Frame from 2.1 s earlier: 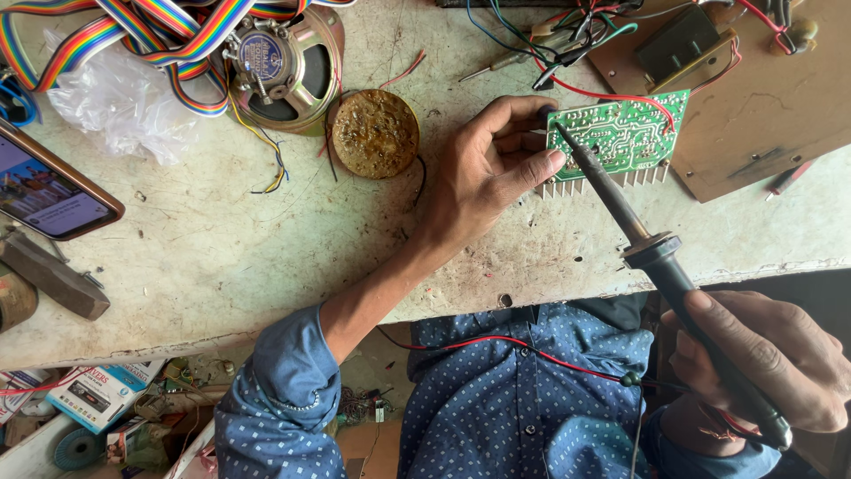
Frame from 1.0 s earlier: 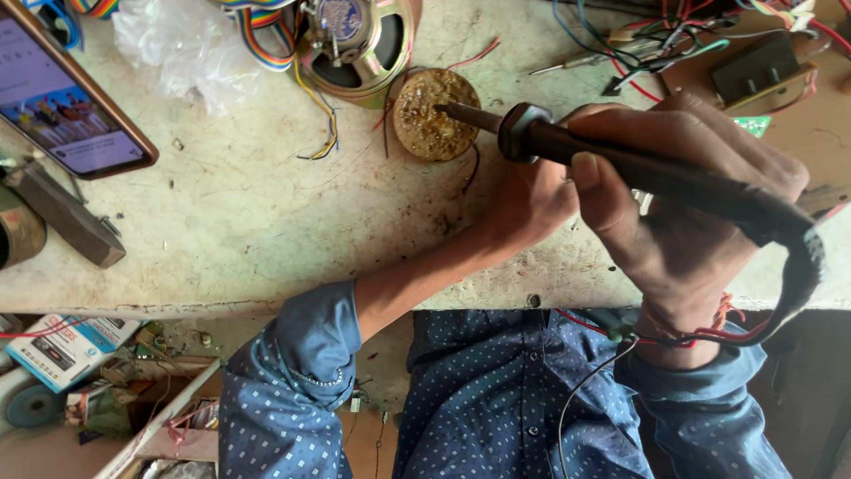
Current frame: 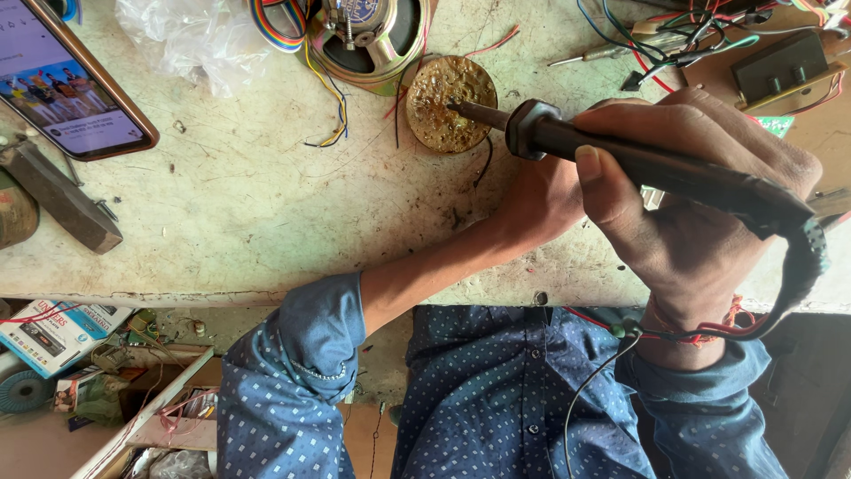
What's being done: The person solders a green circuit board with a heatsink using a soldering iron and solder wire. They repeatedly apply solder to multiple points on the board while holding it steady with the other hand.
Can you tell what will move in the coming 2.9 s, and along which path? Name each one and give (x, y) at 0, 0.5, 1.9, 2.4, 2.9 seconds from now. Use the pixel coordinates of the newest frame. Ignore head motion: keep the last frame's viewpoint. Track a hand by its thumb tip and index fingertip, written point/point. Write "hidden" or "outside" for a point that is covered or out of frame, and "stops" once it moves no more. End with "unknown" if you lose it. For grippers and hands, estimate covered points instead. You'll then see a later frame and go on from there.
soldering iron with dark handle: (556, 136) (556, 141) (574, 153) (835, 141) (834, 204)
green circuit board with heatsink: (771, 128) (775, 129) hidden (702, 154) (704, 154)
left hand: (608, 167)/(595, 149) (613, 167)/(616, 141) (638, 171)/(658, 110) (643, 169)/(642, 113) (645, 171)/(644, 113)
right hand: (589, 157)/(602, 126) (589, 151)/(602, 128) (615, 151)/(628, 125) outside/(831, 203) outside/(824, 296)

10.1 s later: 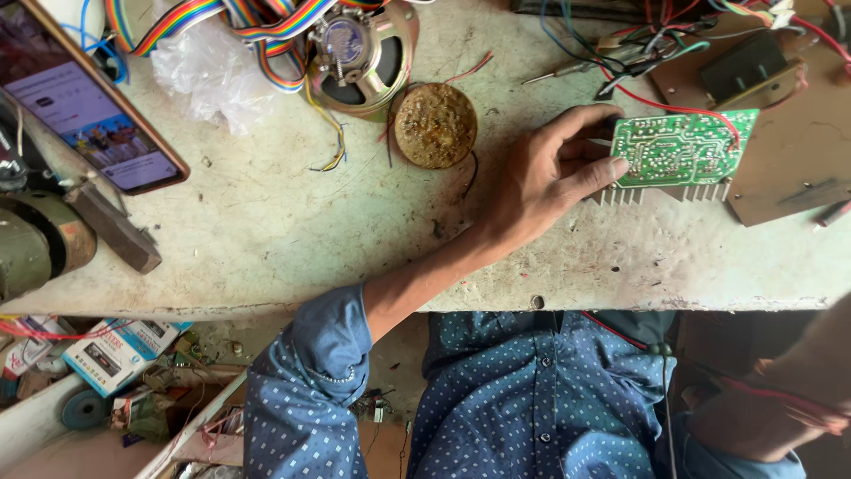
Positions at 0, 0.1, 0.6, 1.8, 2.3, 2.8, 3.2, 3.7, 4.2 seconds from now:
soldering iron with dark handle: hidden hidden (741, 269) (709, 270) (718, 276) (725, 271) (724, 274) (737, 279) (724, 278)
right hand: outside outside (740, 281)/(774, 270) (699, 290)/(734, 273) (708, 297)/(747, 275) (706, 295)/(737, 264) (716, 298)/(749, 271) (727, 299)/(762, 280) (717, 305)/(752, 277)

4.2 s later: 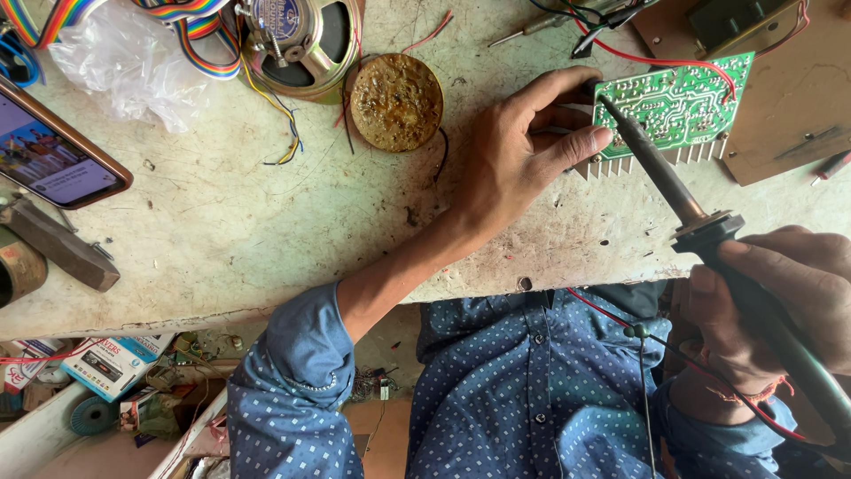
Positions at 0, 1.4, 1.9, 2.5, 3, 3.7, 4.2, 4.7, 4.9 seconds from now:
soldering iron with dark handle: (715, 243) (741, 228) (734, 228) (739, 226) (762, 228) (740, 223) (747, 224) (749, 225) (734, 223)
right hand: (709, 272)/(745, 240) (724, 258)/(749, 238) (724, 254)/(744, 233) (725, 252)/(750, 230) (744, 256)/(779, 229) (724, 252)/(763, 224) (731, 249)/(766, 221) (735, 255)/(771, 227) (725, 253)/(757, 223)

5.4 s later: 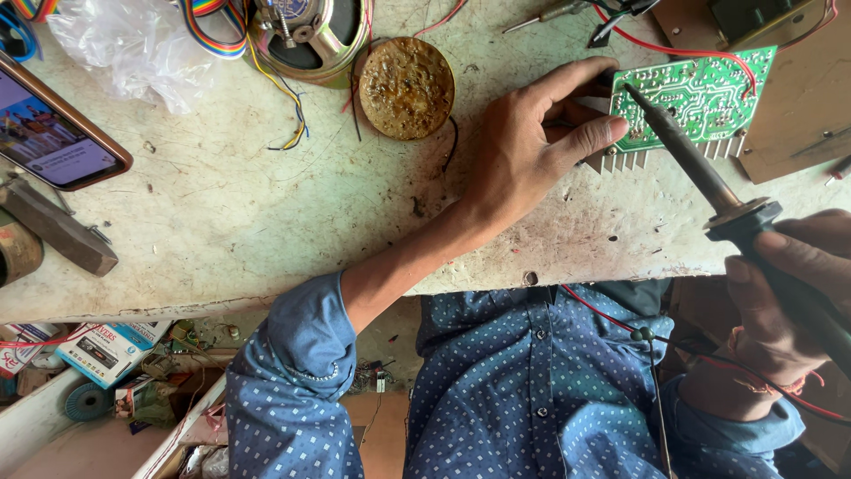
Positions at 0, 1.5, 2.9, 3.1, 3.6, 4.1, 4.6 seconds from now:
soldering iron with dark handle: (751, 232) (839, 179) (824, 201) (827, 203) (812, 209) (829, 208) (834, 205)
green circuit board with heatsink: (689, 102) (689, 99) (681, 93) (685, 98) (681, 102) (668, 106) (668, 106)
left hand: (622, 132)/(615, 64) (561, 86)/(596, 41) (659, 131)/(643, 32) (667, 134)/(645, 37) (645, 102)/(634, 49) (624, 72)/(618, 67) (590, 40)/(569, 72)
right hand: (734, 255)/(772, 229) outside/(813, 211) outside/(843, 191) outside/(842, 201) outside/(830, 205) outside/(847, 209) outside/(844, 208)

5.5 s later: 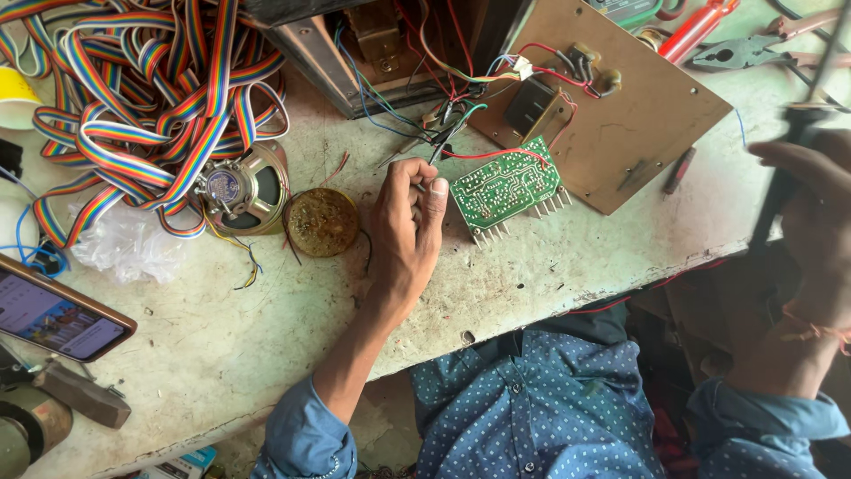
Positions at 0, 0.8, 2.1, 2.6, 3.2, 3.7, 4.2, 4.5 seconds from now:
soldering iron with dark handle: (800, 129) (759, 130) (764, 131) hidden hidden hidden hidden hidden
left hand: (442, 182)/(433, 173) (442, 183)/(434, 177) (450, 185)/(446, 180) (441, 191)/(438, 189) (450, 195)/(449, 182) stops
right hand: (795, 177)/(764, 158) (782, 163)/(753, 144) (753, 178)/(783, 162) unknown

